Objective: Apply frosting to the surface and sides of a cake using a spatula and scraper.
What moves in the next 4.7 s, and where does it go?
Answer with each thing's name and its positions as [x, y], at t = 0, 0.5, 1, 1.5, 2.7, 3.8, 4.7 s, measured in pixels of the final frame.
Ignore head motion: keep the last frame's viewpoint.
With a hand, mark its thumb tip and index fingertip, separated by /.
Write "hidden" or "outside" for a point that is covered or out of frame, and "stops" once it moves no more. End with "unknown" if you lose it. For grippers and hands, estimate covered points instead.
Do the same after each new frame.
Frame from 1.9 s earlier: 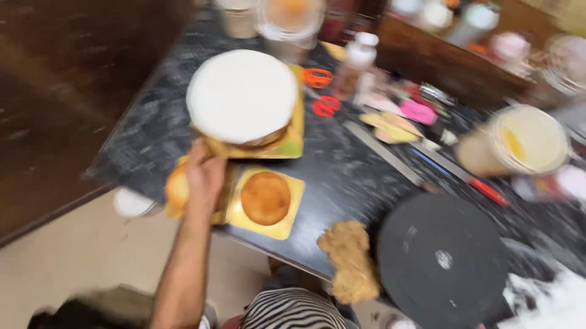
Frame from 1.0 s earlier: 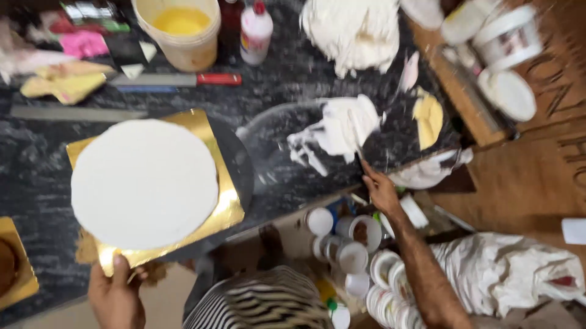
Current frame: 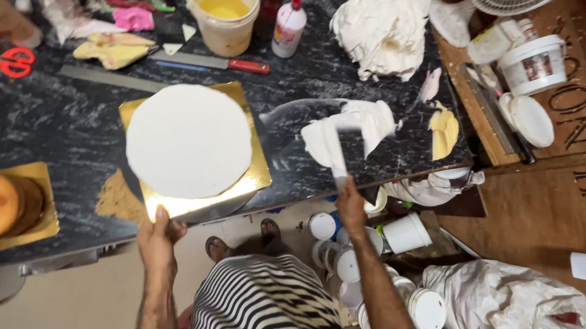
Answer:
white frosted cake on gold board: [191, 146] [205, 142] [187, 141] [178, 139] [151, 131] [123, 138] [182, 134]
blue-handled icing spatula: [339, 169] [357, 162] [317, 184] [367, 172] [163, 104] [113, 141] [371, 156]
round black cake turntable: [194, 157] [190, 154] [185, 151] [185, 149] [160, 145] [142, 126] [184, 147]
left hand: [160, 208]/[172, 215] [172, 206]/[184, 218] [165, 214]/[175, 216] [168, 209]/[167, 199] [158, 188]/[160, 181] [124, 170]/[122, 162] [121, 187]/[125, 178]
right hand: [345, 189]/[350, 175] [345, 198]/[350, 179] [320, 206]/[319, 196] [380, 205]/[376, 189] [195, 104]/[164, 83] [102, 132]/[112, 132] [381, 174]/[378, 159]

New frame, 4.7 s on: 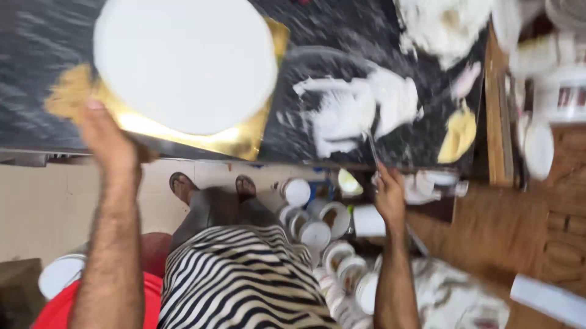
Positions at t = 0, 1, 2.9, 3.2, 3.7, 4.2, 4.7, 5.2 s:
white frosted cake on gold board: [186, 64] [197, 38] [165, 40] [202, 44] [205, 42] [202, 43] [207, 45] [200, 34]
blue-handled icing spatula: [375, 155] [340, 166] [237, 118] [372, 134] [380, 134] [331, 157] [346, 173] [371, 32]
round black cake turntable: [188, 82] [190, 59] [142, 53] [174, 73] [212, 57] [210, 59] [207, 57] [172, 62]
left hand: [95, 106]/[100, 94] [164, 121]/[176, 110] [151, 105]/[140, 89] [148, 109]/[136, 93] [162, 108]/[158, 96] [161, 108]/[152, 93] [156, 105]/[153, 94] [164, 111]/[147, 91]
right hand: [377, 176]/[379, 161] [348, 175]/[343, 164] [293, 149]/[244, 135] [406, 175]/[396, 151] [382, 155]/[382, 142] [336, 180]/[335, 160] [353, 174]/[351, 162] [410, 74]/[395, 28]

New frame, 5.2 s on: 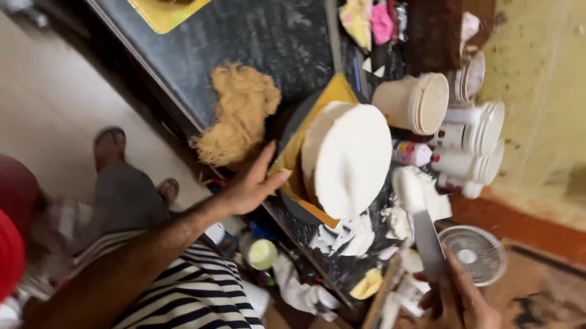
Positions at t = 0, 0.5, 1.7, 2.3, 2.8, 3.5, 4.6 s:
white frosted cake on gold board: [342, 159] [307, 144] [339, 167] [313, 151] [310, 169] [312, 173] [312, 144]
blue-handled icing spatula: [428, 242] [334, 144] hidden [323, 293] [354, 289] [334, 289] [340, 293]
round black cake turntable: [309, 151] [278, 134] [310, 168] [307, 165] [306, 180] [306, 178] [304, 159]
left hand: [280, 171]/[267, 141] [270, 164]/[264, 135] [290, 123]/[290, 111] [271, 143]/[269, 133] [270, 153]/[263, 152] [264, 152]/[258, 154] [262, 146]/[257, 123]
right hand: [438, 279]/[439, 251] [367, 165]/[340, 150] unknown

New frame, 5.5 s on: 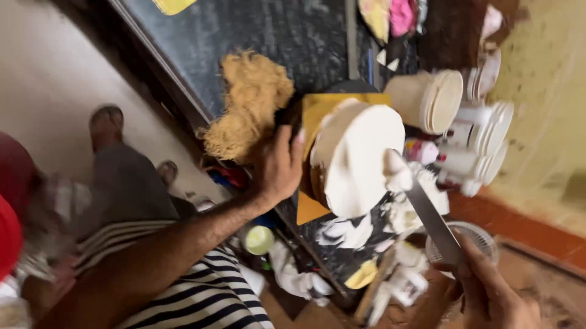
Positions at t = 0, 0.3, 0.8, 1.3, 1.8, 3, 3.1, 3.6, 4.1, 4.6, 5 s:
white frosted cake on gold board: [353, 157] [341, 148] [327, 138] [342, 133] [360, 168] [356, 153] [361, 154] [369, 161] [361, 159] [354, 151] [355, 154]
blue-handled icing spatula: [434, 224] [379, 151] [355, 141] [364, 181] [401, 278] [360, 280] [353, 276] [418, 292] [399, 171] [375, 156] [371, 175]
round black cake turntable: [325, 142] [317, 126] [303, 119] [317, 118] [342, 160] [348, 163] [353, 165] [344, 158] [332, 139] [326, 129] [329, 128]
left hand: [299, 133]/[294, 131] [295, 133]/[294, 133] [290, 124]/[292, 128] [310, 97]/[312, 108] [317, 116]/[311, 122] [315, 147]/[319, 145] [317, 161]/[320, 156] [309, 162]/[302, 159] [312, 168]/[307, 151] [313, 164]/[307, 141] [314, 152]/[314, 135]
right hand: [465, 267]/[464, 234] [424, 192]/[397, 160] [386, 155]/[364, 135] [405, 193]/[373, 175] [399, 320]/[405, 304] [350, 302]/[358, 289] [345, 298]/[352, 285] [420, 313]/[420, 289] [447, 210]/[423, 178] [404, 174]/[382, 151] [422, 199]/[386, 179]

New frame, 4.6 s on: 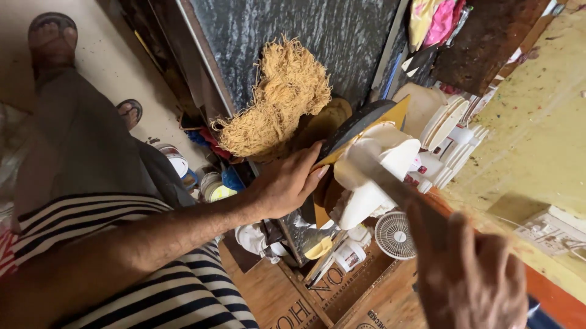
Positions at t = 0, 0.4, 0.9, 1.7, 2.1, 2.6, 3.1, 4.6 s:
white frosted cake on gold board: [371, 172] [369, 174] [369, 173] [363, 175] [338, 162] [334, 158] [335, 166] [359, 172]
blue-handled icing spatula: [407, 199] [388, 209] [404, 195] [337, 286] [295, 263] [310, 267] [302, 264] [401, 180]
round black cake turntable: [346, 137] [348, 136] [349, 136] [341, 173] [328, 171] [324, 167] [326, 173] [329, 149]
left hand: [321, 173]/[319, 143] [325, 159]/[327, 137] [330, 152]/[329, 127] [316, 139]/[309, 137] [319, 159]/[309, 149] [306, 162]/[299, 149] [311, 162]/[305, 151] [304, 201]/[296, 174]
right hand: [436, 231]/[417, 197] [437, 254]/[403, 218] [448, 244]/[418, 200] [328, 302]/[338, 290] [289, 278]/[297, 267] [300, 281]/[307, 275] [290, 276]/[301, 267] [430, 219]/[408, 190]

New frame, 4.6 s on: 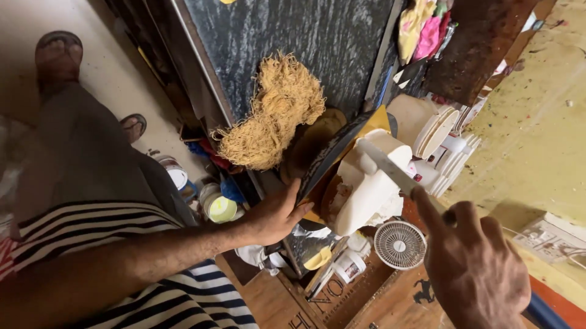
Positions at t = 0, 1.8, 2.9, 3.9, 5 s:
white frosted cake on gold board: [366, 179] [378, 206] [337, 169] [356, 168] [359, 186]
blue-handled icing spatula: [410, 186] [373, 299] [322, 275] [295, 279] [389, 211]
round black cake turntable: [334, 155] [352, 194] [325, 179] [342, 173] [332, 159]
left hand: [308, 209]/[301, 182] [323, 181]/[324, 156] [290, 183]/[287, 179] [304, 168]/[301, 149] [324, 170]/[314, 169]
right hand: [443, 228]/[418, 197] outside [314, 285]/[321, 279] [297, 286]/[298, 272] [427, 248]/[402, 214]

